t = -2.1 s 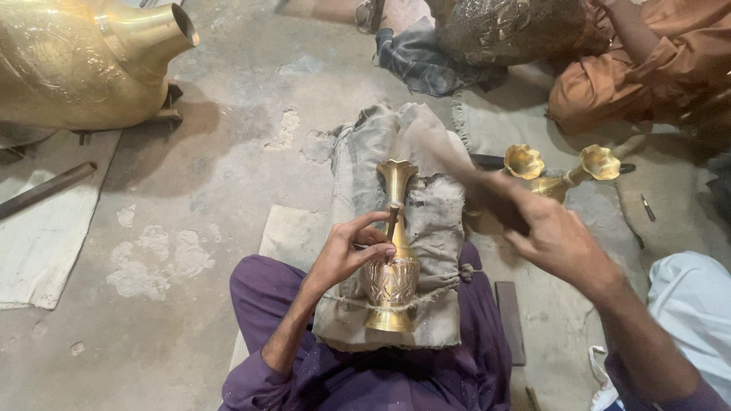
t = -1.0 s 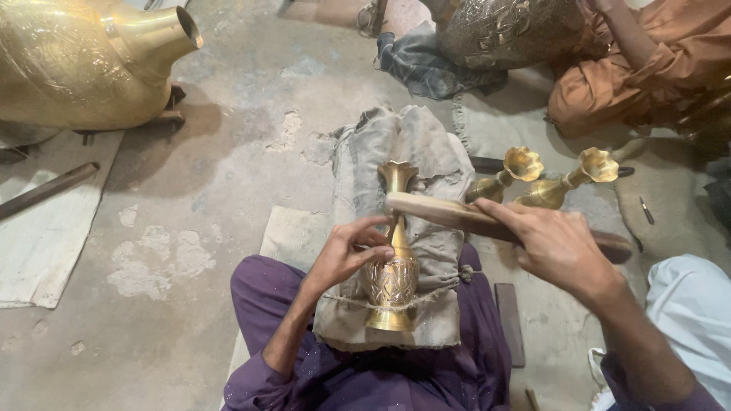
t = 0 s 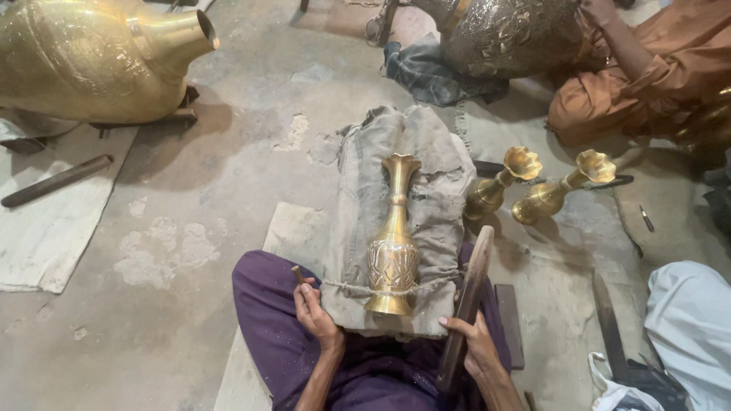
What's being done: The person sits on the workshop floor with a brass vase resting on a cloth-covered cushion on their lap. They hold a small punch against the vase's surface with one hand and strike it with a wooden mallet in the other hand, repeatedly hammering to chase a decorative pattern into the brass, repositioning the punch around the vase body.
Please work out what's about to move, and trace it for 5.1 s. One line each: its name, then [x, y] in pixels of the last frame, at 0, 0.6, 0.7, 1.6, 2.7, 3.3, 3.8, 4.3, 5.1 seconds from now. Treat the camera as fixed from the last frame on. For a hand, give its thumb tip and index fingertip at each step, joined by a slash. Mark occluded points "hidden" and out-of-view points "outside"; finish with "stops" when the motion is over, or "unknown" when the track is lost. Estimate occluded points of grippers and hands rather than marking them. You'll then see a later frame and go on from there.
wooden mallet stick: [467, 308] [474, 301] [498, 301] [463, 250] [482, 213] [494, 254] [486, 220] [487, 217] [503, 210]
small metal punch: [300, 277] [280, 261] [282, 254] [388, 240] stops
left hand: [297, 274]/[310, 267] [287, 260]/[296, 255] [290, 257]/[292, 248] [388, 259]/[389, 228] stops
right hand: [441, 314]/[451, 290] [449, 321]/[465, 290] [465, 311]/[483, 281] [470, 287]/[478, 244] [504, 251]/[487, 200] [497, 263]/[467, 225] [501, 251]/[489, 195] [509, 252]/[495, 196] [506, 244]/[496, 196]

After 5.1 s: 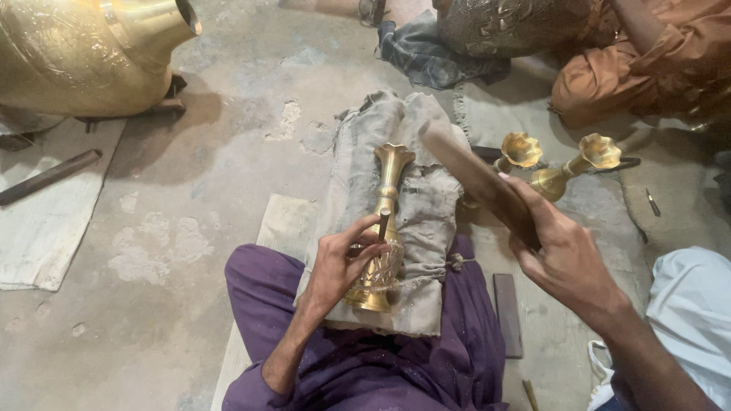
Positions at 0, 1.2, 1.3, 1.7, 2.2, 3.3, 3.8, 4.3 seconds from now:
wooden mallet stick: [500, 200] [496, 229] [495, 235] [508, 221] [502, 226] [501, 224] stops
right hand: [504, 235]/[493, 185] [512, 244]/[482, 199] [512, 249]/[475, 205] [515, 240]/[496, 186] [507, 237]/[487, 190] [509, 237]/[486, 197] [520, 231]/[489, 189] [508, 232]/[487, 189]

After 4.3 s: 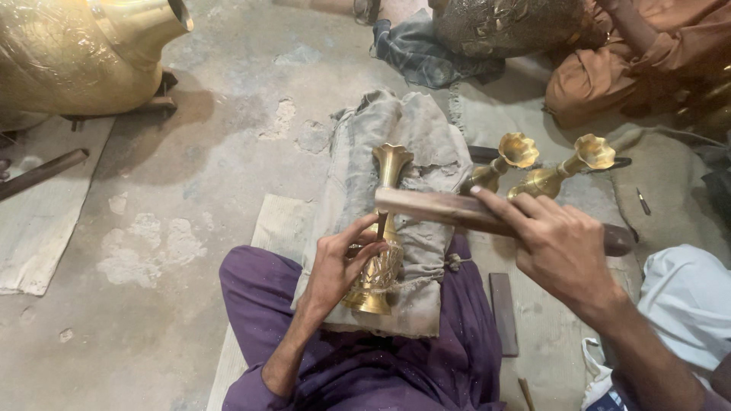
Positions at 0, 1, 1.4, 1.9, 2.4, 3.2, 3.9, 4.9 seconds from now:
wooden mallet stick: [500, 219] [494, 214] [494, 209] [490, 194] [490, 190] [494, 215] [506, 212] [501, 195]
right hand: [505, 232]/[484, 189] [499, 240]/[478, 190] [510, 230]/[493, 178] [507, 224]/[493, 174] [502, 225]/[481, 174] [507, 237]/[482, 190] [515, 229]/[486, 184] [516, 227]/[498, 176]

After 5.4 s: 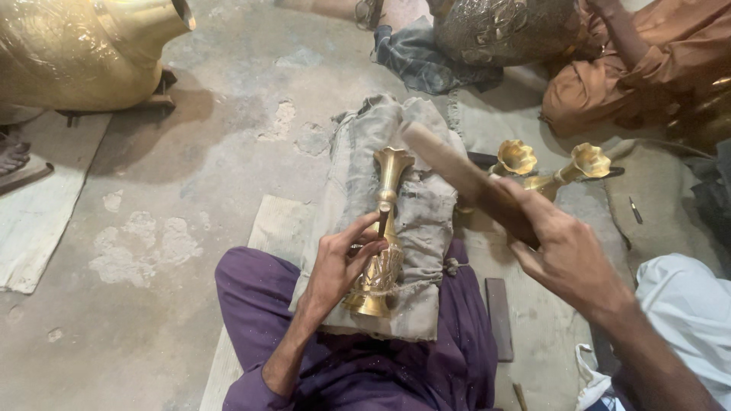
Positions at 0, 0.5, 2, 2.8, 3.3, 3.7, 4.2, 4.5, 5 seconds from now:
wooden mallet stick: [498, 203] [495, 203] [503, 221] [505, 219] [506, 224] [508, 231] [509, 217] stops
right hand: [512, 236]/[494, 183] [511, 238]/[496, 185] [511, 240]/[481, 187] [505, 237]/[482, 190] [518, 236]/[486, 197] [499, 243]/[480, 206] [515, 231]/[486, 187] [517, 223]/[489, 188] [511, 225]/[482, 187]

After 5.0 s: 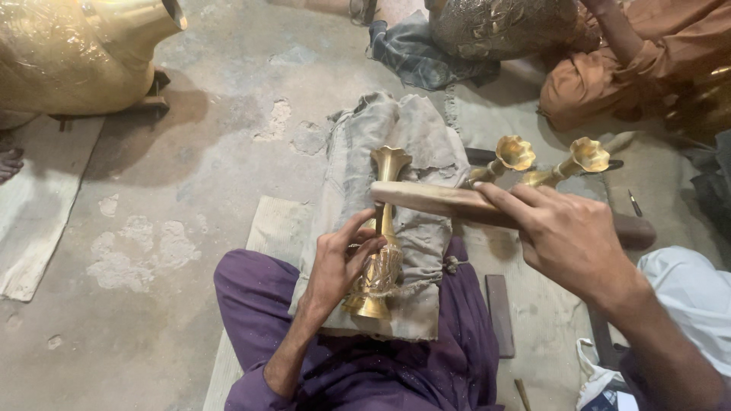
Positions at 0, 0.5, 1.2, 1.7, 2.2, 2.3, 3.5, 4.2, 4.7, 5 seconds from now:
wooden mallet stick: [509, 211] [506, 211] [497, 204] [507, 223] [511, 211] [511, 202] [507, 209] [497, 202] [505, 219] [508, 197]
right hand: [510, 222]/[480, 184] [502, 228]/[479, 182] [512, 228]/[491, 174] [502, 238]/[479, 199] [516, 222]/[485, 181] [520, 221]/[491, 172] [512, 222]/[482, 178] [518, 229]/[493, 176] [503, 231]/[478, 192] [519, 216]/[487, 170]

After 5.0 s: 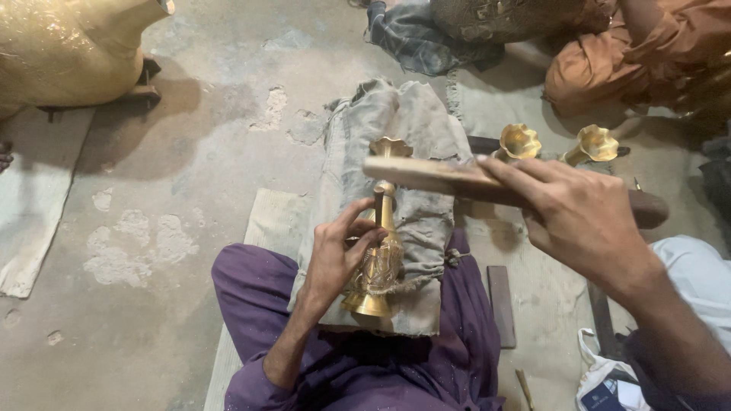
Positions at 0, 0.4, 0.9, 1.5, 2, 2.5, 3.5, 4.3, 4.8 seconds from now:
wooden mallet stick: [512, 188] [499, 172] [496, 161] [511, 191] [516, 188] [501, 179] [499, 174] [494, 314] hidden
small metal punch: [378, 209] [379, 209] [378, 208] [376, 211] [377, 208] [376, 207] [374, 206] [268, 238] [282, 243]
left hand: [383, 231]/[377, 198] [383, 231]/[376, 200] [382, 232]/[375, 198] [382, 233]/[375, 200] [385, 231]/[376, 198] [384, 231]/[375, 200] [380, 230]/[372, 198] [279, 251]/[277, 239] [288, 256]/[295, 249]
right hand: [523, 208]/[491, 161] [516, 205]/[495, 150] [517, 200]/[492, 150] [520, 207]/[489, 160] [534, 207]/[493, 157] [523, 208]/[489, 150] [515, 200]/[486, 150] [483, 311]/[499, 282] [476, 330]/[494, 317]

